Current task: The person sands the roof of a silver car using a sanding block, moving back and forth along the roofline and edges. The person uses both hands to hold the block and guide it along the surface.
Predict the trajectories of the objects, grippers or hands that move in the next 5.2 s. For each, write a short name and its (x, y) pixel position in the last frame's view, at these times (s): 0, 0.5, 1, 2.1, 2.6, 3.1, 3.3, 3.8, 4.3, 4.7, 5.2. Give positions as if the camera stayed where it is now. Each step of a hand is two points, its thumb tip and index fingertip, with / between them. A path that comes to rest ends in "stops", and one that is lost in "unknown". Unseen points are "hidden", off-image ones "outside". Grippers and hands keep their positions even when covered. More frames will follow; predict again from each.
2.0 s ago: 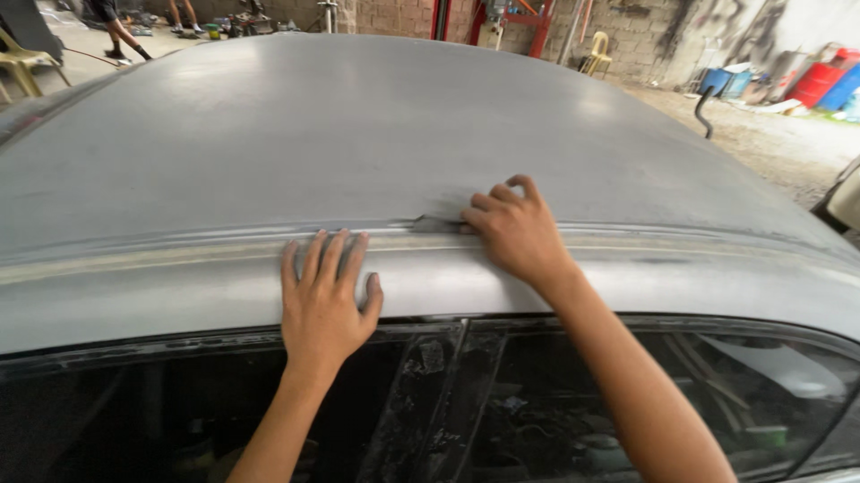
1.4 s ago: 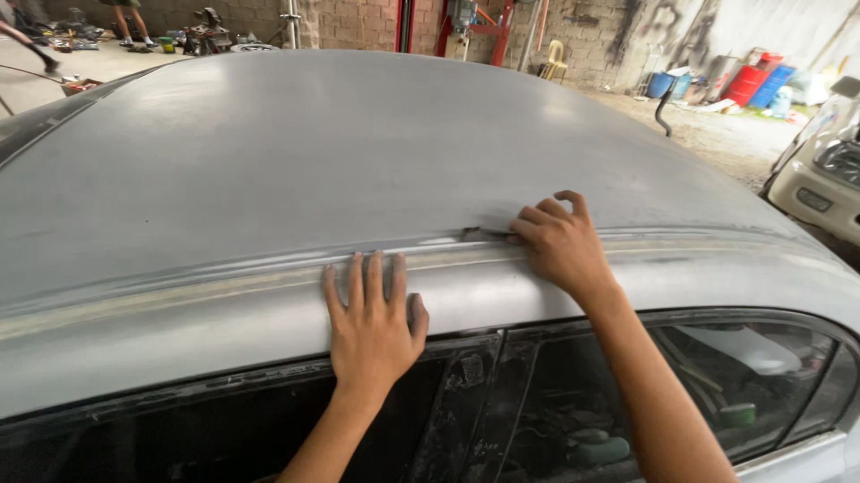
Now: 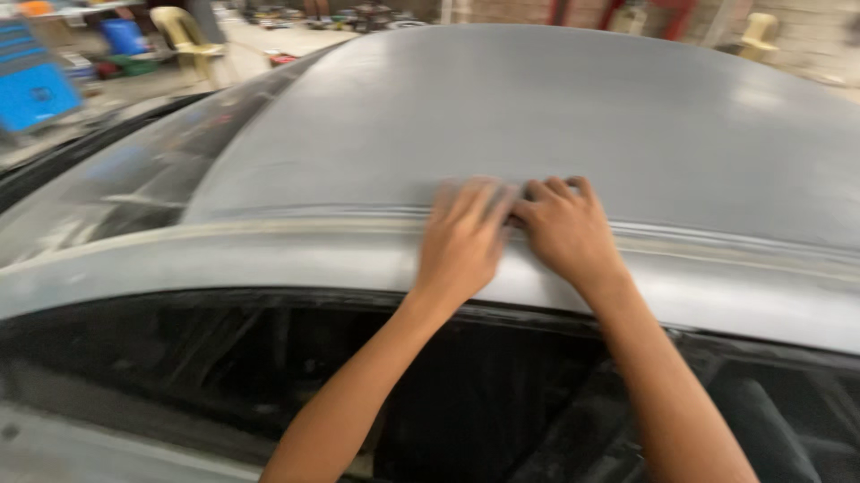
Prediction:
dark gray sanding block: (517, 215) (537, 221) (442, 216) (351, 202) (444, 215) (464, 218) (455, 213) (484, 214) (391, 201) (308, 200) (235, 200)
left hand: (503, 230)/(509, 191) (507, 216)/(514, 218) (440, 214)/(443, 216) (353, 204)/(364, 203) (425, 216)/(432, 220) (446, 215)/(454, 221) (452, 216)/(461, 219) (461, 211)/(466, 216) (399, 201)/(400, 203) (305, 196)/(310, 196) (242, 205)/(235, 185)
right hand: (521, 214)/(521, 210) (570, 221)/(575, 198) (564, 235)/(574, 210) (566, 234)/(575, 204) (571, 232)/(579, 206) (570, 228)/(577, 203) (567, 226)/(577, 199) (568, 227)/(578, 202) (565, 231)/(573, 203) (569, 230)/(574, 205) (568, 234)/(582, 217)

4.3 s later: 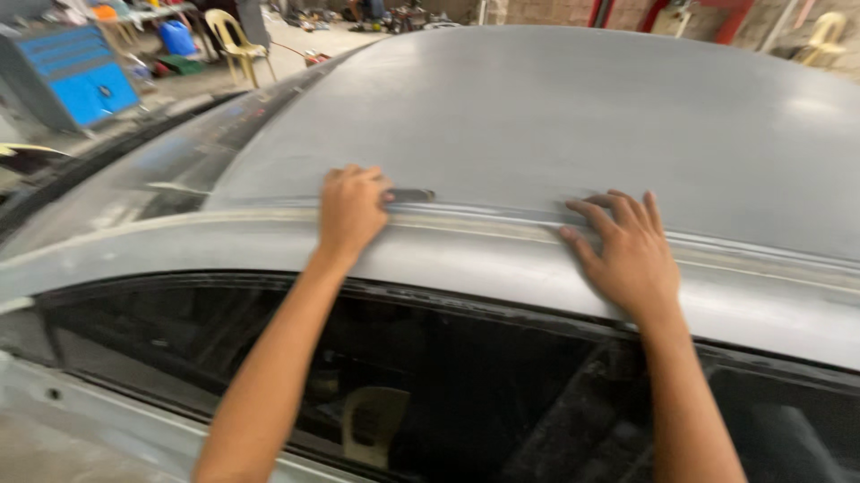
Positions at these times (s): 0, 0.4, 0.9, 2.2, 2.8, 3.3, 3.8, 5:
dark gray sanding block: (392, 195) (317, 191) (250, 189) (230, 192) (240, 196) (241, 196) (280, 191) (341, 196)
left hand: (400, 195)/(402, 197) (314, 187)/(319, 188) (256, 194)/(251, 176) (243, 197)/(244, 183) (245, 195)/(242, 181) (254, 197)/(252, 183) (284, 199)/(279, 182) (344, 205)/(338, 184)
right hand: (561, 230)/(572, 202) (565, 229)/(574, 204) (567, 234)/(584, 218) (570, 237)/(585, 215) (566, 237)/(581, 213) (560, 237)/(576, 210) stops

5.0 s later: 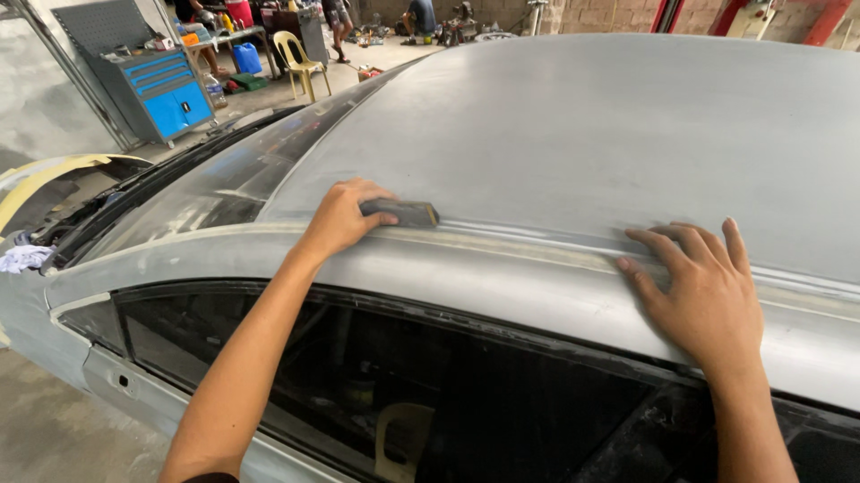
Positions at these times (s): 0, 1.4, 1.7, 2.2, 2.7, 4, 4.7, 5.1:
dark gray sanding block: (390, 211) (465, 215) (477, 216) (522, 218) (552, 224) (640, 232) (660, 236) (683, 243)
left hand: (392, 220)/(387, 199) (468, 222)/(460, 209) (489, 224)/(479, 211) (512, 220)/(507, 211) (551, 226)/(549, 217) (639, 232)/(637, 222) (671, 236)/(668, 234) (684, 241)/(680, 237)
right hand: (618, 262)/(635, 235) (610, 246)/(619, 226) (612, 241)/(620, 230) (620, 234)/(629, 221) outside outside outside outside

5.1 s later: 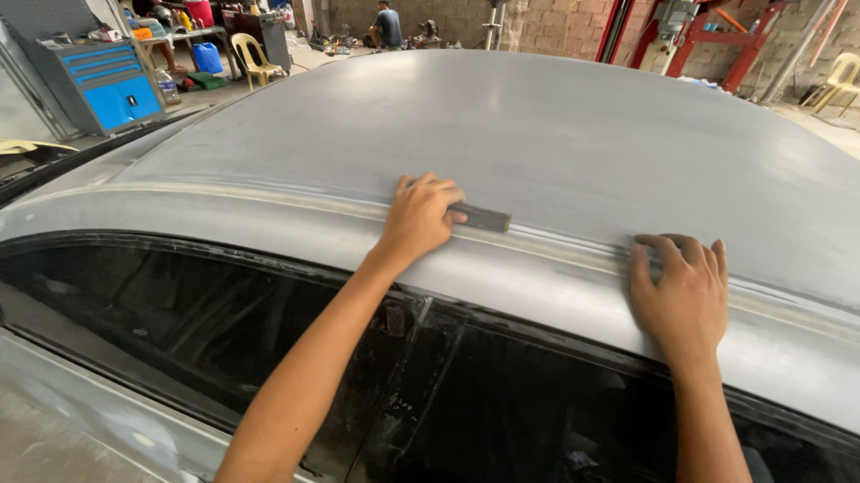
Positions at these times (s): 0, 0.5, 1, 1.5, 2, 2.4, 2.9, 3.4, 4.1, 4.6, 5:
dark gray sanding block: (464, 215) (485, 219) (474, 216) (475, 212) (492, 214) (485, 212) (497, 217) (490, 213) (489, 210) (484, 203) (481, 206)
left hand: (463, 212)/(462, 210) (473, 214)/(472, 212) (474, 218)/(468, 210) (476, 214)/(471, 207) (479, 214)/(477, 208) (469, 209)/(467, 205) (486, 217)/(484, 209) (480, 218)/(482, 203) (475, 218)/(488, 200) (469, 216)/(479, 183) (460, 184)/(460, 188)
right hand: (638, 249)/(641, 240) (639, 249)/(642, 241) (645, 249)/(647, 242) (639, 248)/(642, 243) (643, 248)/(645, 245) (642, 248)/(646, 251) (645, 248)/(645, 250) (646, 250)/(651, 252) (486, 219)/(501, 181) (484, 219)/(493, 192) (481, 221)/(493, 212)

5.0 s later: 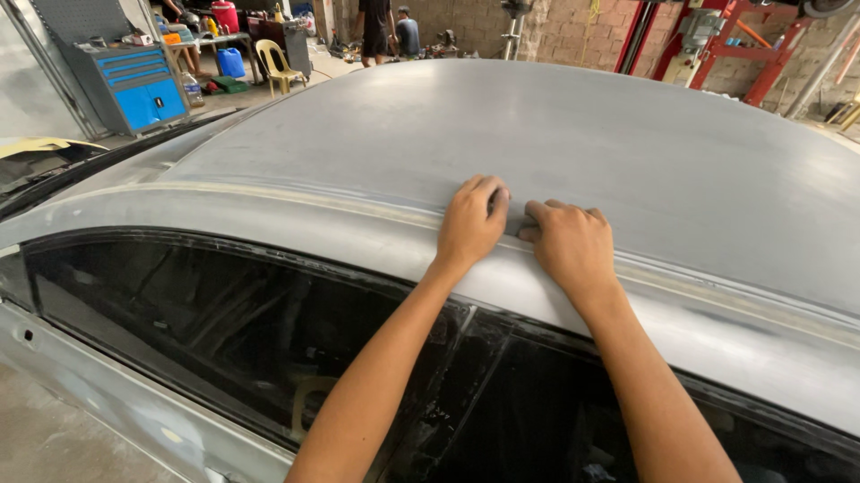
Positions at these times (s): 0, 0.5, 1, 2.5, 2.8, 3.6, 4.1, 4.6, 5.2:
dark gray sanding block: (521, 216) (521, 217) (521, 220) (501, 211) (502, 214) (494, 217) (534, 213) (516, 221) (561, 230)
left hand: (502, 193)/(501, 197) (507, 194)/(503, 199) (468, 206)/(470, 203) (447, 225)/(445, 225) (452, 227)/(449, 222) (454, 227)/(451, 218) (450, 227)/(449, 209) (444, 221)/(443, 211) (443, 222)/(439, 210)
right hand: (521, 231)/(534, 222) (523, 226)/(536, 225) (520, 223)/(530, 219) (501, 213)/(507, 213) (501, 216)/(506, 214) (513, 217)/(512, 214) (524, 217)/(527, 217) (529, 226)/(535, 226) (558, 234)/(559, 232)

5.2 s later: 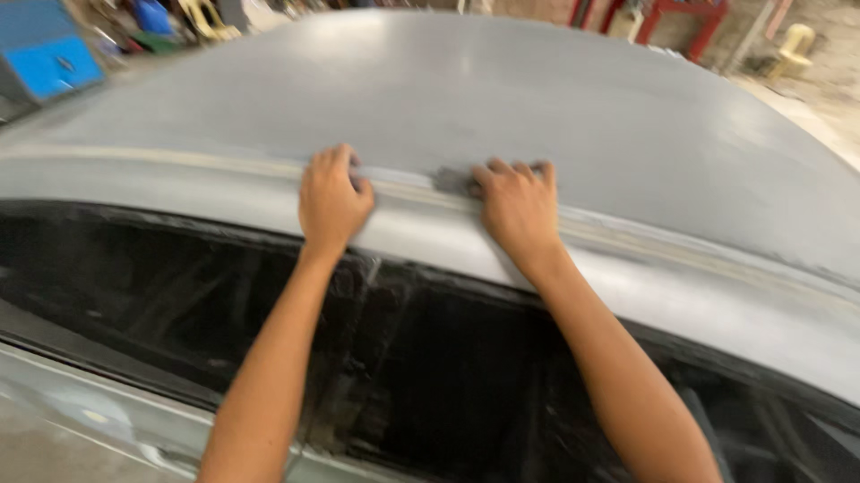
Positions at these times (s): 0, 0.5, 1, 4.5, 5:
dark gray sanding block: (474, 182) (490, 178) (576, 201) hidden outside
left hand: (357, 179)/(351, 167) (384, 185)/(381, 177) (382, 184)/(385, 181) (421, 192)/(430, 183) (426, 195)/(435, 185)
right hand: (471, 186)/(472, 185) (513, 184)/(518, 179) (568, 203)/(572, 201) unknown

